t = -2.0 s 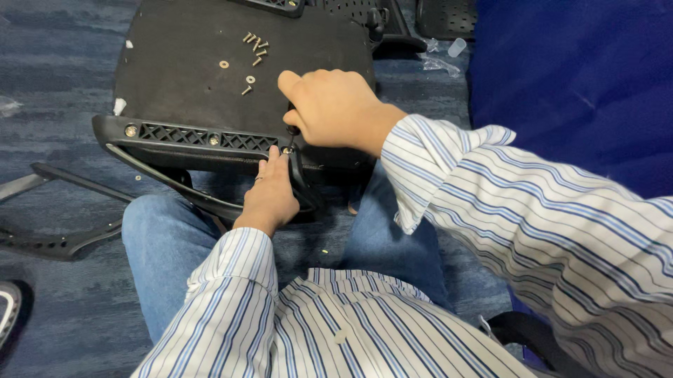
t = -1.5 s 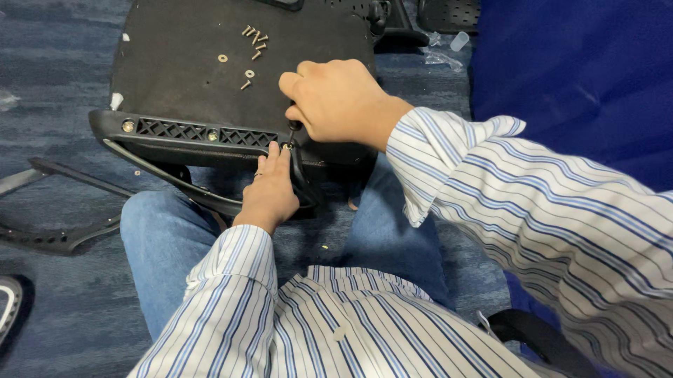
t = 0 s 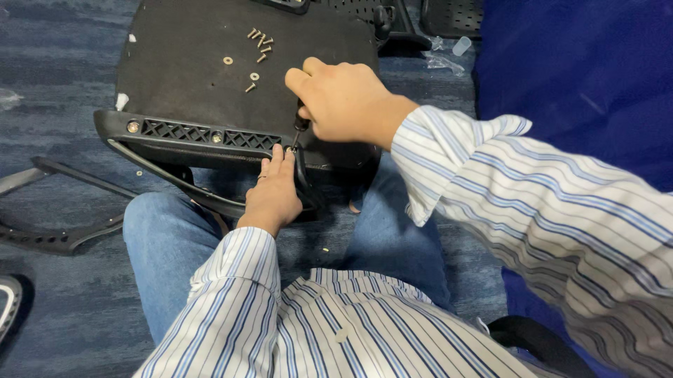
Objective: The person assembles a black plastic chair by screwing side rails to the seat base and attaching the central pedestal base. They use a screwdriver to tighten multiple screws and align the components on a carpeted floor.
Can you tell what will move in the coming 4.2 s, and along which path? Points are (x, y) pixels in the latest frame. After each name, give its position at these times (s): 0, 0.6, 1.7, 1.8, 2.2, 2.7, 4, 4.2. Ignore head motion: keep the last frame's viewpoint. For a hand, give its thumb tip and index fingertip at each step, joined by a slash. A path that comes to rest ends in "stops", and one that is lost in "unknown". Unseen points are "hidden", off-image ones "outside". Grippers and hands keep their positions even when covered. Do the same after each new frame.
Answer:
red and black screwdriver: (302, 122) (300, 127) (307, 145) (308, 146) (314, 143) (312, 159) (311, 153) (306, 148)
left hand: (293, 198)/(288, 150) (292, 198)/(289, 152) (290, 200)/(289, 164) stops
right hand: (306, 115)/(304, 90) (297, 127)/(295, 105) (321, 147)/(309, 128) (310, 142)/(313, 124) (335, 155)/(318, 122) (308, 151)/(327, 138) (305, 147)/(311, 124) (327, 155)/(304, 131)

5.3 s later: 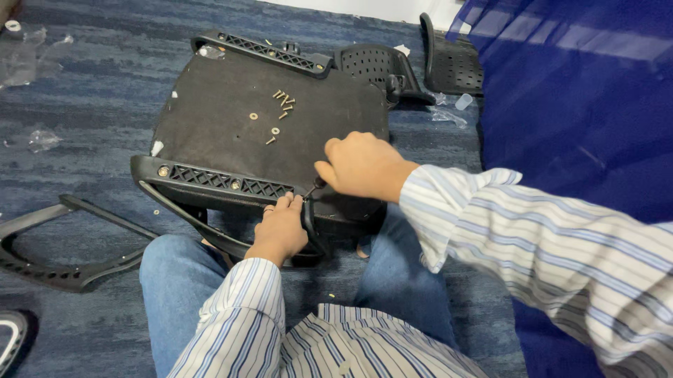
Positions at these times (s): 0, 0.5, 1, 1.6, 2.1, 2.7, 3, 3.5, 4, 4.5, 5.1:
red and black screwdriver: (319, 183) (317, 169) (319, 167) (319, 163) (316, 178) (313, 174) (315, 176) (314, 182) (322, 174) (315, 180) (304, 182)
right hand: (320, 167)/(342, 161) (336, 170)/(329, 152) (327, 175)/(321, 151) (326, 163)/(321, 135) (311, 165)/(335, 153) (319, 177)/(324, 161) (313, 172)/(326, 156) (319, 190)/(328, 171) (330, 179)/(335, 156) (313, 181)/(329, 167) (319, 189)/(311, 173)

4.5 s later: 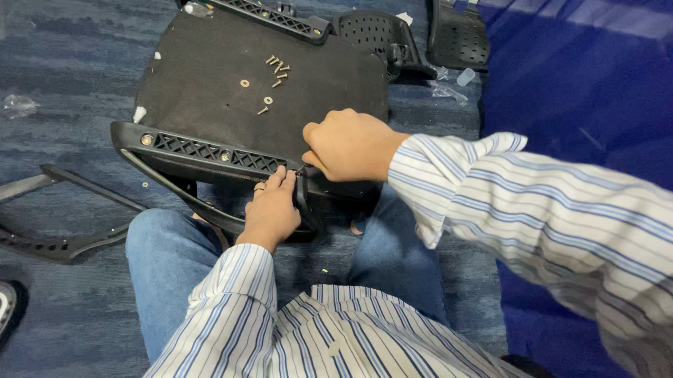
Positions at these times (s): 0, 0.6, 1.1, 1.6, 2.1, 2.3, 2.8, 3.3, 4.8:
red and black screwdriver: (311, 161) (299, 162) (307, 162) (306, 161) (305, 155) (304, 154) (320, 155) (278, 138) (294, 146)
black chair seat with armrests: (260, 105) (260, 105) (260, 105) (260, 105) (260, 105) (260, 105) (260, 105) (278, 109) (277, 119)
left hand: (290, 209)/(289, 171) (290, 210)/(289, 173) (288, 210)/(288, 173) (288, 209)/(288, 171) (290, 212)/(287, 165) (289, 214)/(286, 166) (288, 215)/(282, 166) (248, 216)/(234, 169) (248, 209)/(227, 168)
right hand: (309, 161)/(327, 146) (315, 170)/(307, 152) (305, 158)/(320, 139) (307, 163)/(320, 148) (312, 166)/(312, 136) (309, 161)/(317, 140) (325, 142)/(347, 149) (285, 141)/(292, 126) (304, 149)/(296, 136)

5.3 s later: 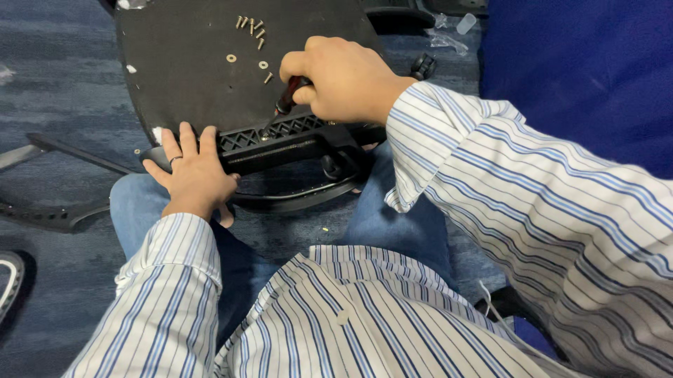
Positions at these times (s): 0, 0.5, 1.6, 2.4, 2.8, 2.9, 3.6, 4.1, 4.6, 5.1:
red and black screwdriver: (287, 101) (287, 95) (290, 91) (292, 94) (260, 77) (253, 97) (232, 113) (232, 111) (230, 114) (225, 110)
left hand: (237, 179)/(212, 131) (238, 181)/(215, 128) (244, 173)/(216, 130) (244, 172)/(219, 144) (240, 169)/(213, 135) (239, 169)/(210, 134) (240, 167)/(213, 137) (242, 169)/(215, 139) (244, 168)/(220, 138) (246, 169)/(222, 140)
right hand: (300, 100)/(289, 84) (297, 99)/(287, 83) (297, 99)/(283, 77) (303, 103)/(288, 83) (273, 85)/(263, 56) (264, 103)/(255, 76) (237, 118)/(232, 92) (238, 117)/(229, 92) (236, 117)/(230, 93) (233, 118)/(223, 95)

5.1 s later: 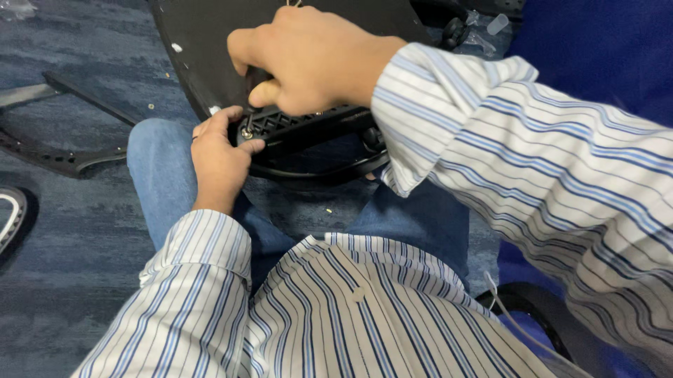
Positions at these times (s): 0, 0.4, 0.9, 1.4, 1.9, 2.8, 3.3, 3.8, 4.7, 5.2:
red and black screwdriver: (257, 88) (236, 86) (243, 96) (218, 116) (227, 135) (197, 152) (181, 142) (188, 149) (279, 157) (221, 82)
left hand: (261, 146)/(238, 113) (261, 150)/(239, 117) (261, 151)/(239, 117) (263, 161)/(241, 129) (263, 163)/(243, 130) (262, 169)/(241, 134) (256, 168)/(237, 130) (254, 168)/(236, 129) (260, 158)/(262, 138) (236, 116)/(218, 118)
right hand: (264, 98)/(256, 70) (242, 102)/(248, 67) (245, 85)/(274, 66) (268, 122)/(267, 101) (265, 127)/(266, 87) (263, 148)/(233, 113) (231, 135)/(254, 113) (228, 133)/(256, 110) (295, 134)/(296, 133) (297, 98)/(302, 90)

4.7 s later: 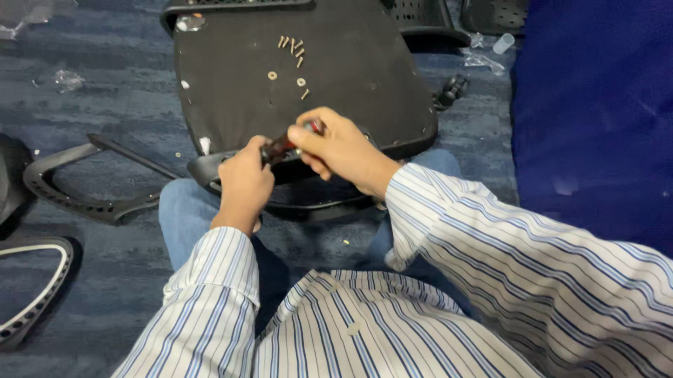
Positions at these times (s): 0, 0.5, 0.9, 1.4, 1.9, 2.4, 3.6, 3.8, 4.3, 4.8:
red and black screwdriver: (280, 147) (230, 86) (226, 50) (238, 44) (240, 45) (239, 30) (248, 39) stops
bunch of metal screws: (292, 48) (292, 48) (292, 48) outside (287, 7) outside (323, 9) (329, 1) (319, 27) outside
metal washers: (287, 79) (287, 79) (287, 79) (287, 79) (287, 79) (287, 79) (287, 89) (283, 87) (286, 84) (301, 73)
left hand: (269, 163)/(270, 145) (247, 128)/(231, 130) (239, 115)/(224, 112) (247, 112)/(234, 106) (246, 114)/(234, 106) (262, 99)/(253, 75) (294, 105)/(293, 105) (290, 102)/(290, 100) (285, 91)/(285, 88) (297, 75)/(295, 70)
right hand: (297, 134)/(299, 135) (303, 110)/(308, 104) (300, 61)/(298, 58) (275, 64)/(277, 42) (292, 91)/(300, 87) (314, 42)/(324, 53) (319, 80)/(318, 84) (333, 75)/(327, 79) (303, 94)/(308, 97) (316, 73)/(315, 78)

